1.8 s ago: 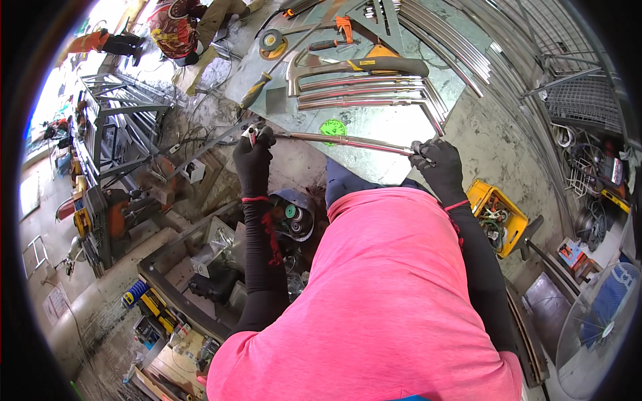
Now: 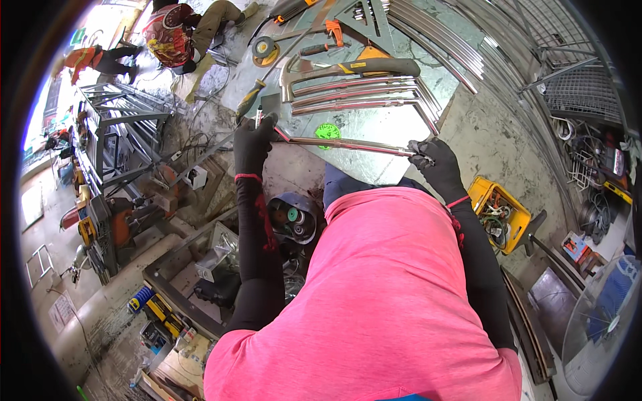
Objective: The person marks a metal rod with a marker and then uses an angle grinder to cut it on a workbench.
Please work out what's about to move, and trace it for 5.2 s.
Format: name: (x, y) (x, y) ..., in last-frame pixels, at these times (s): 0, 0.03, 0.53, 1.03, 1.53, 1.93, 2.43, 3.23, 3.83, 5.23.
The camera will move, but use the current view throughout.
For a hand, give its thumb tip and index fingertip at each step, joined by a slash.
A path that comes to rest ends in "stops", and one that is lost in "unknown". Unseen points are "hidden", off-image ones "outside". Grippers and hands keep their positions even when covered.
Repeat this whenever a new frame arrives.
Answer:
white marker pen: (259, 118) (259, 118) (260, 115) (259, 119) (252, 136) (250, 142) (249, 148) (265, 149) (295, 143) (297, 140)
left hand: (272, 117)/(270, 132) (273, 116)/(270, 132) (272, 113)/(271, 128) (272, 116)/(270, 131) (266, 130)/(269, 138) (264, 138)/(268, 141) (262, 141)/(267, 144) (279, 144)/(284, 146) (309, 139)/(313, 143) (310, 137)/(314, 136)
right hand: (414, 159)/(413, 144) (414, 159)/(413, 144) (413, 159)/(413, 142) (415, 160)/(413, 144) (399, 161)/(402, 142) (405, 157)/(407, 144) (407, 155)/(408, 143) (410, 157)/(412, 143) (408, 163)/(413, 150) (405, 160)/(407, 145)

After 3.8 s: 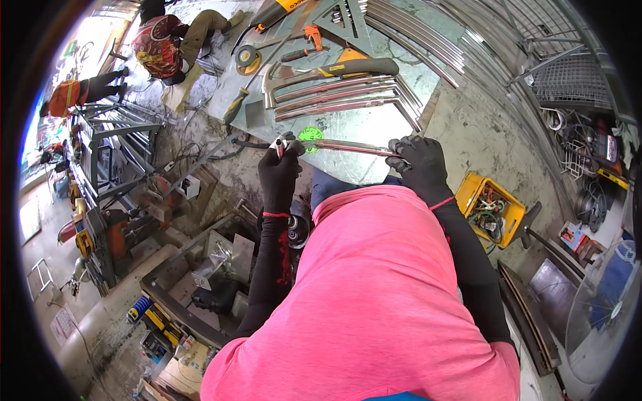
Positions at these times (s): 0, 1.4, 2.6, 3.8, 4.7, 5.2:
bent steel rod: (339, 145) (338, 145) (338, 145) (341, 144) (351, 149) (351, 149)
white marker pen: (279, 148) (280, 146) (281, 147) (242, 128) (259, 81) (259, 108)
left hand: (292, 144)/(297, 147) (293, 142)/(298, 141) (295, 140)/(300, 147) (251, 130)/(252, 137) (250, 72)/(271, 72) (243, 102)/(261, 97)
right hand: (392, 161)/(396, 148) (389, 159)/(390, 144) (388, 159)/(390, 144) (401, 163)/(399, 148) (378, 112)/(380, 91) (311, 57)/(315, 53)

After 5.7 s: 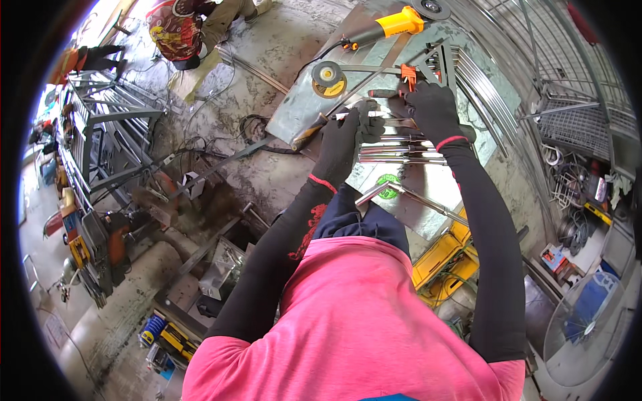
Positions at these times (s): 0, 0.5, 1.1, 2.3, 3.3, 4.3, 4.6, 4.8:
bent steel rod: (419, 199) (419, 199) (419, 199) (419, 199) (419, 199) (419, 199) (408, 185) (391, 184)
white marker pen: (357, 114) (366, 109) (378, 112) (421, 84) (421, 84) (421, 84) (421, 84) hidden
yellow angle grinder: (395, 24) (395, 24) (395, 24) (327, 11) (389, 222) (349, 245) (337, 261) (356, 265)
left hand: (357, 106)/(374, 109) (361, 98)/(380, 105) (383, 101)/(397, 113) (318, 27)/(314, 23) (357, 288)/(358, 273) (358, 262)/(354, 243) (346, 269)/(346, 248) (362, 274)/(358, 264)
right hand: (411, 105)/(410, 100) (410, 112)/(412, 101) (410, 122)/(410, 109) (427, 265)/(436, 253) (370, 250)/(361, 224) (375, 271)/(375, 239) (449, 221)/(457, 208) (441, 219)/(439, 211)

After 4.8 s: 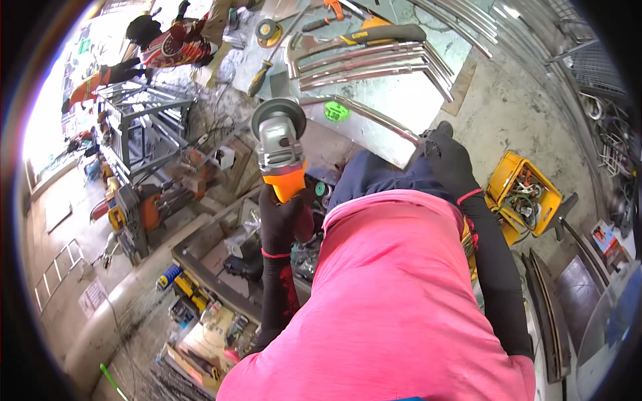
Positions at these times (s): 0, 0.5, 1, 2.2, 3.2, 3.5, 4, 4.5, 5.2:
bent steel rod: (369, 112) (370, 120) (378, 125) (380, 129) stops
yellow angle grinder: (284, 175) (356, 167) (364, 163) (370, 161) stops
left hand: (302, 192)/(303, 182) (360, 193)/(352, 178) (363, 188)/(355, 172) (366, 184)/(357, 166) stops
right hand: (426, 145)/(427, 138) (421, 152)/(426, 155) (415, 150)/(422, 155) stops

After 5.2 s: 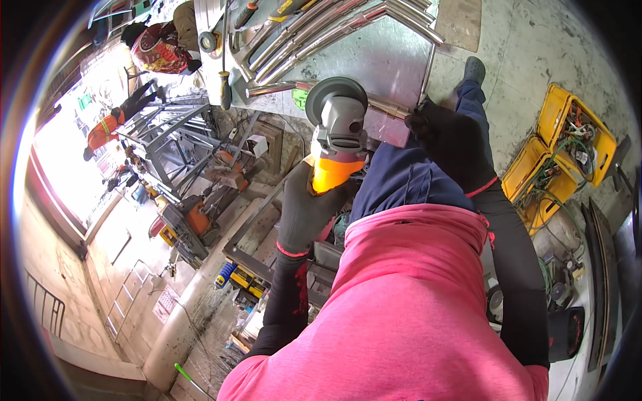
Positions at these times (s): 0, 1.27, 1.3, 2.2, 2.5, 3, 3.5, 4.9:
bent steel rod: (371, 101) (365, 73) (366, 73) (374, 91) (374, 91) (374, 91) (374, 91) (368, 91)
yellow angle grinder: (336, 164) (227, 219) (227, 218) (245, 185) (227, 165) (151, 128) outside outside
left hand: (352, 185)/(341, 167) (265, 203)/(268, 191) (264, 203)/(268, 192) (319, 197)/(310, 165) (303, 187)/(316, 177) (201, 155)/(220, 125) (202, 12)/(193, 7) (258, 71)/(254, 62)
right hand: (412, 120)/(422, 122) (424, 108)/(438, 97) (425, 110)/(439, 98) (267, 192)/(260, 167) (256, 168)/(251, 148) (194, 132)/(195, 101) (457, 155)/(480, 140) (445, 143)/(462, 120)

